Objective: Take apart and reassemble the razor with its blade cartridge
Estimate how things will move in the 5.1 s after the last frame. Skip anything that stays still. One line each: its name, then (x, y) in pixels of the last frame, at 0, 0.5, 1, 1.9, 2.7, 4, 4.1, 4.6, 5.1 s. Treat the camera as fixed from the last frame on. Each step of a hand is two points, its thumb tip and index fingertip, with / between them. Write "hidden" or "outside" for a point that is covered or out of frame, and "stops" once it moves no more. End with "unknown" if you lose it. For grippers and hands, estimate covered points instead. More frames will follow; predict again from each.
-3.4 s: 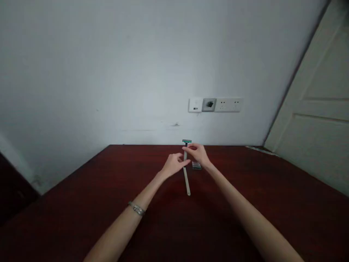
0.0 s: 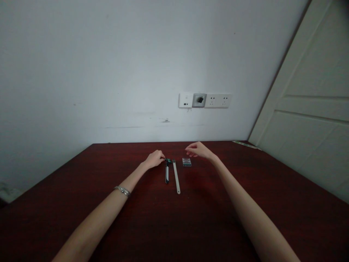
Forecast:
small green blade cartridge: (168, 160) (167, 151) (175, 150) (179, 149) (187, 161) (187, 163) (187, 163) (187, 163) hidden
left hand: (164, 159)/(166, 160) (163, 152)/(164, 152) (171, 151)/(172, 151) (173, 150)/(174, 145) (171, 151)/(171, 149) (168, 148)/(167, 149) (166, 148)/(166, 149) (168, 168)/(163, 170) (172, 170)/(167, 166)
right hand: (186, 150)/(186, 152) (186, 148)/(184, 148) (180, 151)/(178, 149) (183, 150)/(182, 149) (191, 161)/(190, 161) (192, 156)/(191, 157) (191, 154)/(191, 156) (184, 155)/(185, 159) (182, 164)/(186, 170)

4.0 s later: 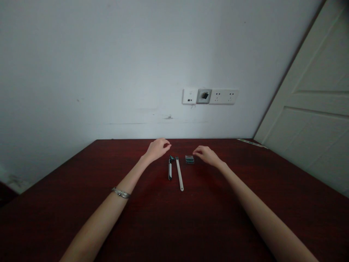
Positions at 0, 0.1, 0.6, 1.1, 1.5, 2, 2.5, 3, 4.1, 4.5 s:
black and silver razor with green head: (170, 169) (170, 169) (170, 169) (171, 169) (171, 169) (177, 157) (187, 154) (235, 160) (238, 162) (239, 160)
left hand: (170, 145)/(170, 146) (168, 145)/(168, 146) (170, 164)/(166, 167) (175, 167)/(169, 163) (173, 167)/(170, 164) (178, 157)/(174, 156) (190, 152)/(186, 158) (183, 160)/(179, 159) (179, 164)/(174, 169) (182, 167)/(178, 165)
right hand: (194, 153)/(193, 155) (194, 152)/(193, 153) (187, 152)/(188, 156) (185, 161)/(189, 167) (184, 165)/(188, 171) (175, 170)/(183, 173) (189, 165)/(194, 169) (237, 168)/(242, 174) (241, 169)/(249, 175) (234, 165)/(243, 172)

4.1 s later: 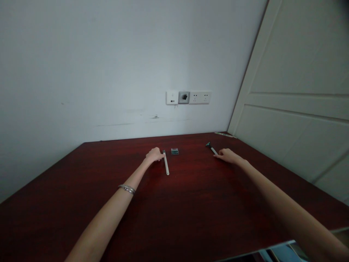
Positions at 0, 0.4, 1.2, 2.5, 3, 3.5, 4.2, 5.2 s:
long white razor handle: (166, 163) (166, 163) (176, 153) (224, 150) (224, 150) (224, 153) stops
clear blade cartridge case: (174, 151) (174, 151) (174, 151) (175, 150) (175, 150) (175, 150) (198, 150) (227, 143)
left hand: (164, 156)/(160, 160) (167, 159)/(164, 157) (176, 149)/(173, 149) (177, 154)/(174, 146) (176, 155)/(176, 150) (176, 154)/(175, 149) (200, 156)/(197, 150) (186, 151)/(183, 147)
right hand: (214, 155)/(220, 159) (208, 152)/(214, 157) (178, 157)/(184, 159) (225, 156)/(228, 159) (224, 156)/(230, 159) (225, 154)/(232, 157) (213, 159)/(206, 147) (232, 150)/(224, 143)

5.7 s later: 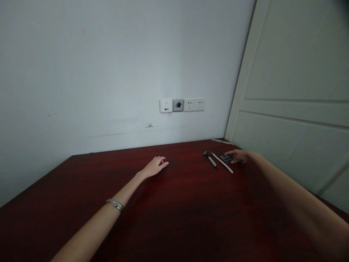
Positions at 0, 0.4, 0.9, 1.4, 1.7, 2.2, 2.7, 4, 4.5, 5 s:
left hand: (168, 163)/(166, 159) (158, 165)/(157, 162) (147, 168)/(146, 165) (146, 171)/(147, 167) (147, 170)/(147, 167) (153, 166)/(155, 164) (193, 179)/(197, 180) (205, 199)/(207, 203) (203, 196)/(205, 199) (198, 193)/(201, 197)

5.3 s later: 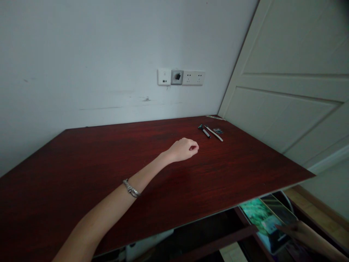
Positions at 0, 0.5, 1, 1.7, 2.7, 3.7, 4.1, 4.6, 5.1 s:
black and silver razor with green head: (205, 131) (205, 131) (205, 131) (203, 129) (176, 134) (159, 139) (153, 142) (149, 143) (149, 146)
long white razor handle: (214, 133) (214, 133) (214, 133) (214, 133) (214, 133) (211, 131) (211, 132) (171, 142) (158, 148)
left hand: (196, 149)/(198, 153) (196, 150)/(197, 153) (191, 146)/(192, 149) (178, 143)/(180, 145) (181, 130)/(179, 138) (161, 134)/(158, 140) (154, 136)/(151, 142) (151, 138)/(148, 143) (150, 141)/(147, 143)
right hand: (277, 224)/(301, 237) (275, 225)/(298, 239) (262, 176)/(267, 181) (203, 133)/(207, 133) (180, 137)/(181, 141) (211, 133)/(214, 134) (211, 133)/(212, 134) (170, 142)/(171, 143) (157, 147)/(158, 148)

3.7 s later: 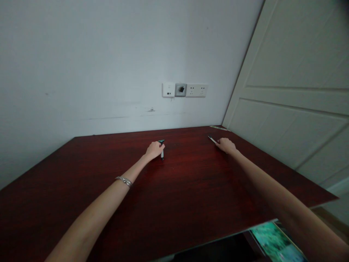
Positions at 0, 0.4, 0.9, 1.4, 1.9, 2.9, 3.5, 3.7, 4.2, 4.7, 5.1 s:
black and silver razor with green head: (162, 150) (155, 152) (152, 153) (152, 157) stops
long white razor handle: (215, 143) (215, 143) (174, 154) (161, 159) stops
clear blade cartridge case: (223, 143) (223, 143) (223, 143) (223, 143) (223, 143) (223, 141) (196, 140) (177, 146) (167, 152) stops
left hand: (164, 145)/(161, 151) (157, 146)/(154, 152) (154, 149)/(151, 153) (153, 151)/(150, 154) (154, 152)/(151, 153) (146, 141)/(144, 149) (143, 142)/(143, 150) stops
right hand: (216, 144)/(219, 145) (215, 145)/(216, 145) (173, 153)/(174, 154) (160, 158)/(161, 159) (159, 158)/(161, 159) (222, 143)/(226, 140) (195, 141)/(198, 136) (176, 149)/(180, 141) (164, 156)/(168, 149) (162, 155)/(169, 149) (174, 145)/(173, 143)

